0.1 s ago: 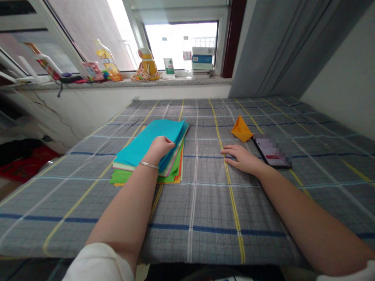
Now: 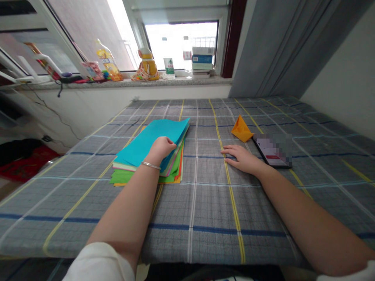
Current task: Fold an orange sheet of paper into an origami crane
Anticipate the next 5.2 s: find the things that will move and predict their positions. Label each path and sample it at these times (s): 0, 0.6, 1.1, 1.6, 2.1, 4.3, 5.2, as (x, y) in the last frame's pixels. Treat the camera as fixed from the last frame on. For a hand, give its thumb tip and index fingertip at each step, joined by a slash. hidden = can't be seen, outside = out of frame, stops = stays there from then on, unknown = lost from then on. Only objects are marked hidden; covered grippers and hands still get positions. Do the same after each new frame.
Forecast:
teal paper sheet: (154, 141) (156, 141) (157, 142) (156, 142) (157, 143) (179, 150) (220, 159)
teal paper sheet: hidden hidden hidden hidden hidden (144, 151) (154, 149)
left hand: (173, 147)/(172, 149) (176, 148)/(173, 150) (180, 147)/(175, 148) (180, 150)/(178, 140) (184, 145)/(177, 145) (182, 148)/(175, 138) (190, 149)/(184, 140)
right hand: (225, 159)/(220, 153) (226, 159)/(220, 153) (225, 160)/(220, 153) (209, 162)/(202, 155) (184, 149)/(179, 144) unknown

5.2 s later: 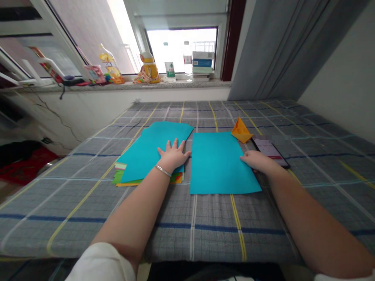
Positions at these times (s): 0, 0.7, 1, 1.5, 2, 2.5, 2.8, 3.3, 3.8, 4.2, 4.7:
teal paper sheet: (220, 160) (217, 163) (221, 164) (213, 167) (210, 167) (208, 163) (218, 155) stops
left hand: (190, 150)/(185, 141) (188, 152)/(191, 142) (190, 151)/(195, 150) (200, 160)/(203, 151) (189, 154)/(188, 146) (188, 149)/(189, 143) (182, 136)/(187, 139) (199, 151)/(197, 145) (201, 154)/(198, 143) (197, 147)/(188, 133) (196, 142)/(195, 135)
right hand: (240, 160)/(243, 164) (237, 165)/(244, 167) (238, 157)/(240, 145) (241, 163)/(229, 154) (238, 172)/(228, 166) (231, 174)/(230, 172) (235, 154)/(236, 157) (234, 154)/(240, 157) (235, 152)/(240, 142) (236, 152)/(233, 146) (239, 142)/(237, 142)

